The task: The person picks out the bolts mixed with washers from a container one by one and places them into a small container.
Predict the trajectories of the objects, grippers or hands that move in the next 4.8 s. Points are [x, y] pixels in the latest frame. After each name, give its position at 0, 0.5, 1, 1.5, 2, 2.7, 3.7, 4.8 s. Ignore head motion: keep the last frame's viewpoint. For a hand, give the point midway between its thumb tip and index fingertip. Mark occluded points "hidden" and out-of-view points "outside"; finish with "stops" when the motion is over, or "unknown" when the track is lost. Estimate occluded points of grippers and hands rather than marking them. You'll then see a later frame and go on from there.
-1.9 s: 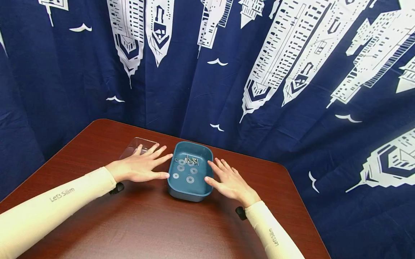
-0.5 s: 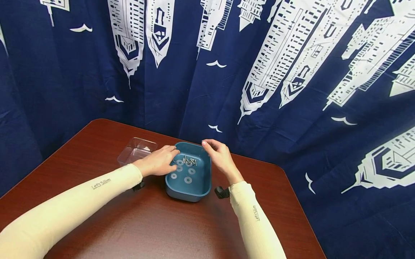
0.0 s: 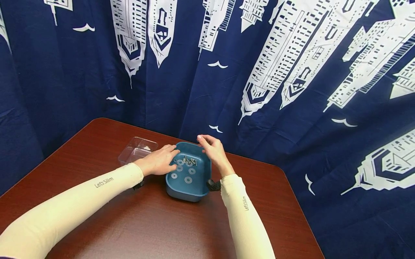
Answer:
right hand: [202, 137] [197, 140] [199, 146] [197, 150] [194, 156] [191, 159] [190, 160] [190, 155]

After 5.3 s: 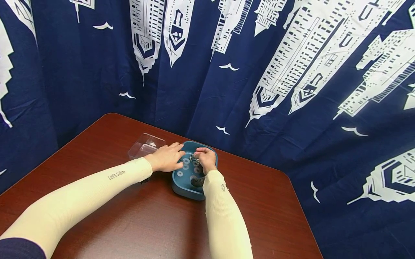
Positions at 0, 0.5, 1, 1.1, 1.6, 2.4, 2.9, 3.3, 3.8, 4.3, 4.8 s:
small silver bolt: hidden [196, 153] [197, 148] [197, 146] [194, 142] [185, 138] [179, 136] [174, 135] [169, 135] [163, 138] [157, 140]
left hand: [188, 158] [188, 159] [190, 159] [190, 158] [184, 152] [171, 144] [158, 140] [153, 140] [149, 144] [148, 147] [148, 148]
right hand: [200, 153] [201, 149] [202, 145] [202, 144] [198, 139] [190, 135] [183, 133] [178, 133] [174, 134] [167, 135] [162, 138]

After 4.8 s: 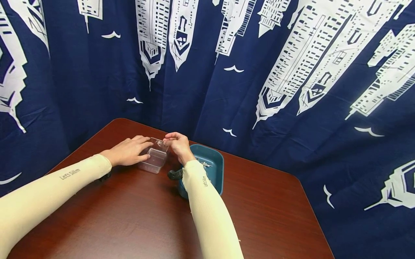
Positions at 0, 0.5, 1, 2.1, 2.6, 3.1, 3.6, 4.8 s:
small silver bolt: [163, 142] [161, 150] [159, 159] hidden hidden hidden hidden hidden
left hand: [155, 150] [156, 150] [156, 150] [157, 149] [166, 149] [175, 149] [185, 151] [197, 158]
right hand: [168, 141] [168, 140] [173, 139] [186, 140] [194, 141] [200, 143] [204, 146] [205, 154]

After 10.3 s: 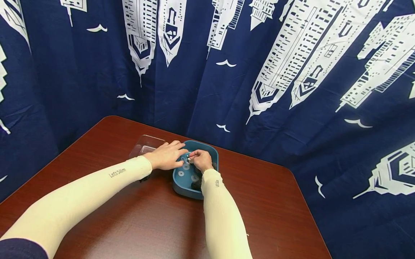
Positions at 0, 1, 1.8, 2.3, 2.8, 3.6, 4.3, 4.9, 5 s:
small silver bolt: [189, 159] [190, 155] [191, 148] [188, 145] [183, 143] [172, 142] [161, 142] [155, 143] [154, 143]
left hand: [190, 157] [191, 157] [189, 156] [185, 153] [177, 149] [162, 146] [151, 144] [146, 147] [146, 147]
right hand: [194, 158] [196, 155] [195, 148] [192, 145] [187, 142] [177, 141] [166, 141] [161, 143] [160, 143]

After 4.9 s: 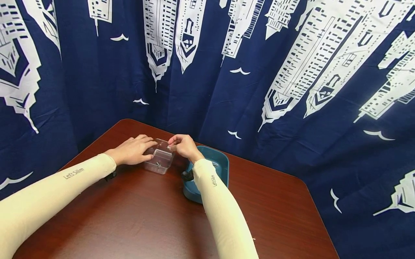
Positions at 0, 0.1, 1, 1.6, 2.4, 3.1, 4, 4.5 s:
small silver bolt: [169, 147] [168, 147] [167, 148] [168, 162] [168, 162] [168, 162] hidden hidden
left hand: [159, 150] [159, 150] [160, 151] [161, 151] [162, 150] [170, 150] [190, 154] [199, 158]
right hand: [173, 147] [173, 147] [172, 148] [176, 147] [187, 148] [201, 151] [212, 159] [212, 162]

